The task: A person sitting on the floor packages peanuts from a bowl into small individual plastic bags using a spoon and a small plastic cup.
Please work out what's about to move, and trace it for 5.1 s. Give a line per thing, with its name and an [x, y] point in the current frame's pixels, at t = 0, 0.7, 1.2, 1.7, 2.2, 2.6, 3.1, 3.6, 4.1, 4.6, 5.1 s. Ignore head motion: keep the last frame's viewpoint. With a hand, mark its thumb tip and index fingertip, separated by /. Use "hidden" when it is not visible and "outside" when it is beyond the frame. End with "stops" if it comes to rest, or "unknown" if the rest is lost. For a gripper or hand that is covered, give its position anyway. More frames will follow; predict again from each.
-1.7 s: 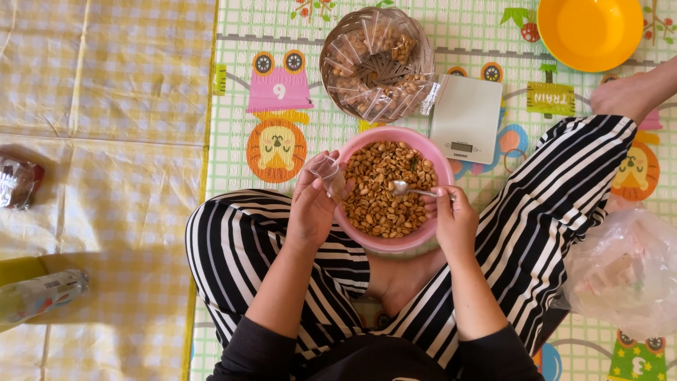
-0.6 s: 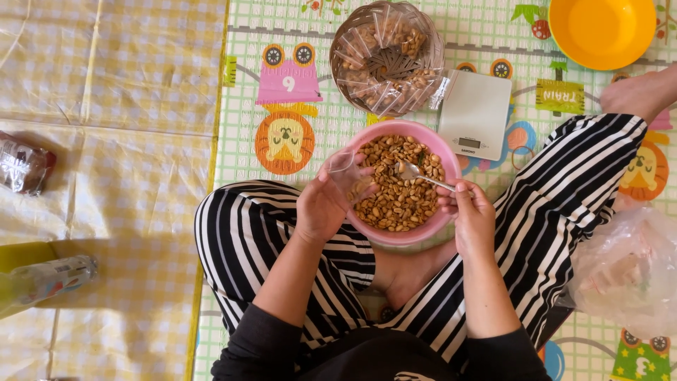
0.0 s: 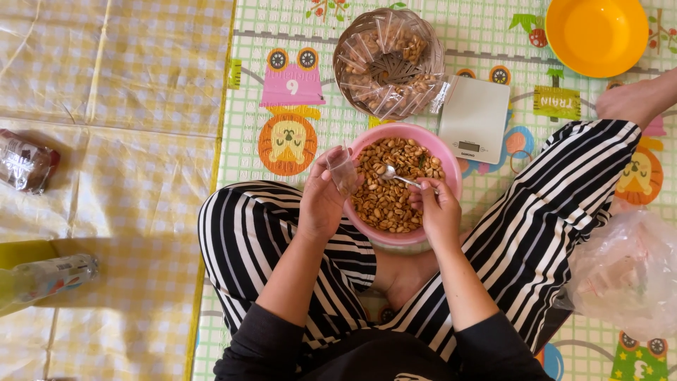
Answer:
metal spoon: [405, 180] [414, 182] [424, 176] [406, 180] [459, 174] [440, 193] [435, 181] [423, 170] [428, 192] [413, 180] [429, 186]
small clear plastic bag: [342, 170] [341, 170] [356, 179] [374, 193] [348, 192] [336, 172] stops
left hand: [326, 170]/[337, 148] [323, 169]/[338, 148] [335, 173]/[358, 156] [363, 189]/[378, 172] [317, 187]/[351, 170] [313, 170]/[335, 146] stops
right hand: [426, 182]/[418, 180] [439, 183]/[430, 180] [457, 181]/[447, 175] [456, 192]/[440, 189] [505, 187]/[489, 180] [467, 187]/[459, 190] [468, 183]/[457, 183] [431, 182]/[430, 172] [452, 182]/[442, 188] [448, 178]/[436, 180] [463, 180]/[448, 184]

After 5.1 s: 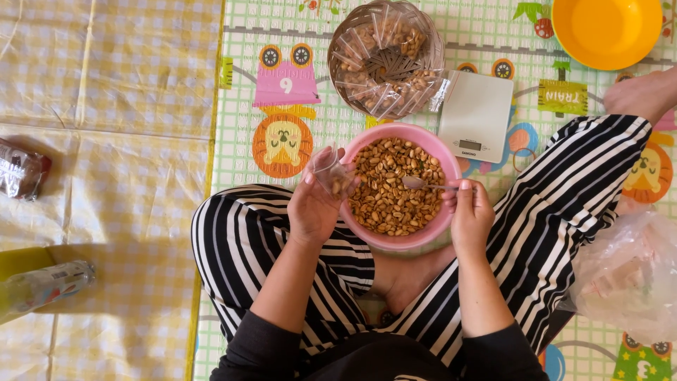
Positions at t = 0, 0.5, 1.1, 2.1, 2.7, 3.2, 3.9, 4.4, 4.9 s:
metal spoon: [432, 186] [430, 173] [416, 183] [426, 182] [424, 184] [419, 184] [434, 177] [438, 180] [459, 170]
small clear plastic bag: [332, 174] [332, 174] [332, 175] [332, 173] [332, 173] [332, 173] [344, 179] [373, 189] [357, 183]
left hand: [310, 176]/[328, 146] [310, 176]/[326, 148] [310, 175]/[327, 147] [311, 175]/[328, 147] [311, 175]/[328, 147] [310, 174]/[328, 147] [317, 177]/[343, 151] [366, 192]/[378, 168] [339, 177]/[366, 156]
right hand: [467, 181]/[451, 184] [458, 179]/[447, 174] [431, 183]/[426, 185] [448, 183]/[438, 183] [451, 183]/[440, 184] [448, 184]/[435, 184] [471, 183]/[458, 176] [486, 187]/[466, 178] [507, 182]/[489, 173]

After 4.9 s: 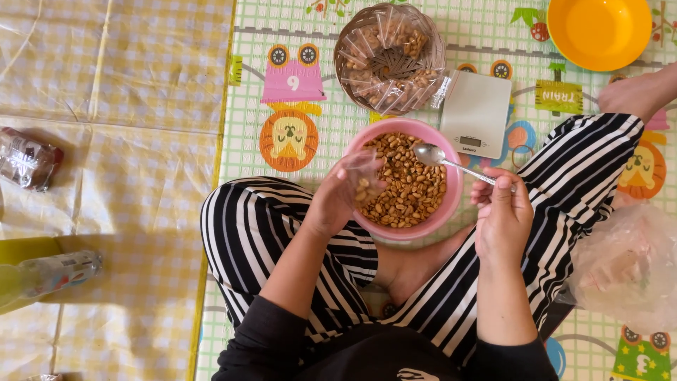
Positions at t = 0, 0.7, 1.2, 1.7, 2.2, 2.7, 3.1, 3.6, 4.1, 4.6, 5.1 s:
metal spoon: [459, 166] [445, 192] [452, 192] [439, 191] [450, 191] [446, 178] [456, 174] [446, 170] [443, 158] [441, 169] [445, 177]
left hand: [345, 170]/[370, 152] [346, 166]/[352, 146] [346, 165]/[351, 145] [345, 164]/[351, 145] [347, 166]/[353, 144] [347, 165]/[354, 144] [347, 165]/[355, 144] [345, 166]/[352, 146] stops
right hand: [505, 177]/[488, 169] [455, 178]/[446, 192] [482, 174]/[463, 184] [462, 172]/[454, 185] [467, 172]/[464, 184] [460, 171]/[454, 178] [488, 173]/[474, 175] [465, 170]/[454, 170] [458, 171]/[455, 161] [467, 173]/[458, 170] [471, 172]/[460, 174]

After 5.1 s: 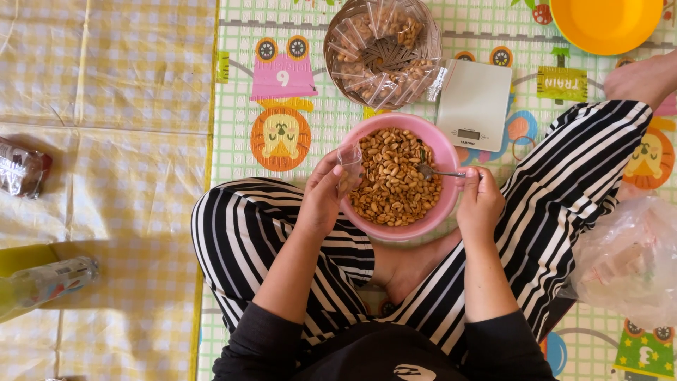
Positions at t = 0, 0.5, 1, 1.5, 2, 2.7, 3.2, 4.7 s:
metal spoon: [444, 174] [452, 178] [450, 175] [444, 174] [447, 173] [425, 163] [462, 162] [449, 164]
small clear plastic bag: [349, 167] [349, 168] [350, 168] [350, 169] [352, 172] [372, 181] [367, 178] [348, 170]
left hand: [338, 167]/[346, 146] [338, 167]/[346, 147] [339, 167]/[345, 145] [339, 167]/[347, 145] [333, 166]/[350, 145] [364, 186]/[379, 165] [357, 177]/[373, 156] [335, 169]/[347, 147]
right hand: [471, 168]/[459, 171] [484, 172]/[470, 175] [488, 169]/[472, 172] [476, 167]/[461, 171] [486, 169]/[469, 169] [483, 161]/[461, 162] [516, 169]/[496, 167] [487, 164]/[471, 163]

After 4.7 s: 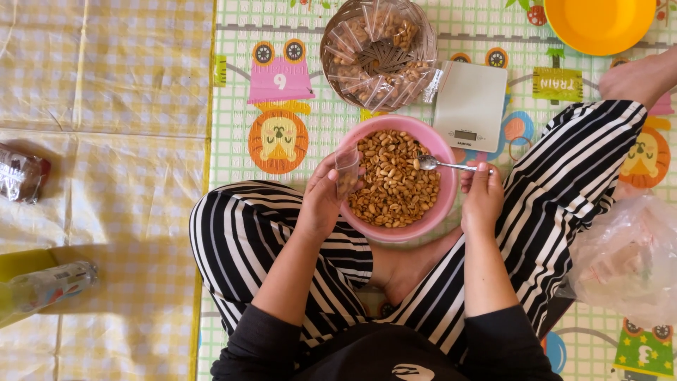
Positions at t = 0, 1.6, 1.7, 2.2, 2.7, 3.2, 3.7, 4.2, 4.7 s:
metal spoon: [447, 165] [440, 170] [440, 169] [440, 168] [437, 171] [438, 171] [441, 168] [434, 164] [431, 164]
right hand: [486, 164]/[469, 163] [474, 163]/[460, 166] [475, 164]/[460, 166] [473, 164]/[460, 165] [466, 168]/[456, 167] [467, 170]/[460, 167] [470, 169]/[464, 166] [449, 169]/[445, 167] [448, 171]/[443, 167]

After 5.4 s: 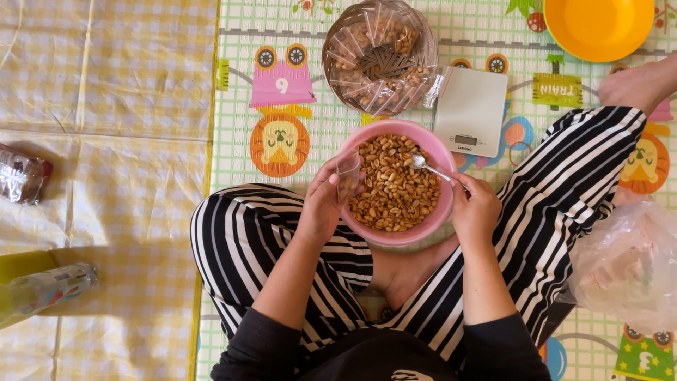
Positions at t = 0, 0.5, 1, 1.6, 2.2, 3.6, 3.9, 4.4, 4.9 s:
metal spoon: [436, 171] [429, 172] [429, 174] [428, 175] [408, 180] [427, 191] [430, 193] [440, 172] [438, 174]
small clear plastic bag: [348, 176] [349, 176] [349, 176] [370, 187] [370, 194] [354, 174] [355, 179] [378, 196] [374, 195]
left hand: [334, 175]/[348, 153] [334, 175]/[348, 154] [335, 175]/[347, 153] [365, 188]/[375, 168] [357, 185]/[377, 172] [339, 168]/[354, 150] [334, 169]/[362, 153] [368, 192]/[386, 176] [360, 185]/[384, 174]
right hand: [450, 181]/[453, 174] [445, 184]/[447, 175] [449, 185]/[451, 177] [452, 188]/[454, 175] [439, 189]/[440, 185] [450, 177]/[449, 178] [460, 176]/[455, 178] [489, 170]/[481, 169] [490, 180]/[481, 178]

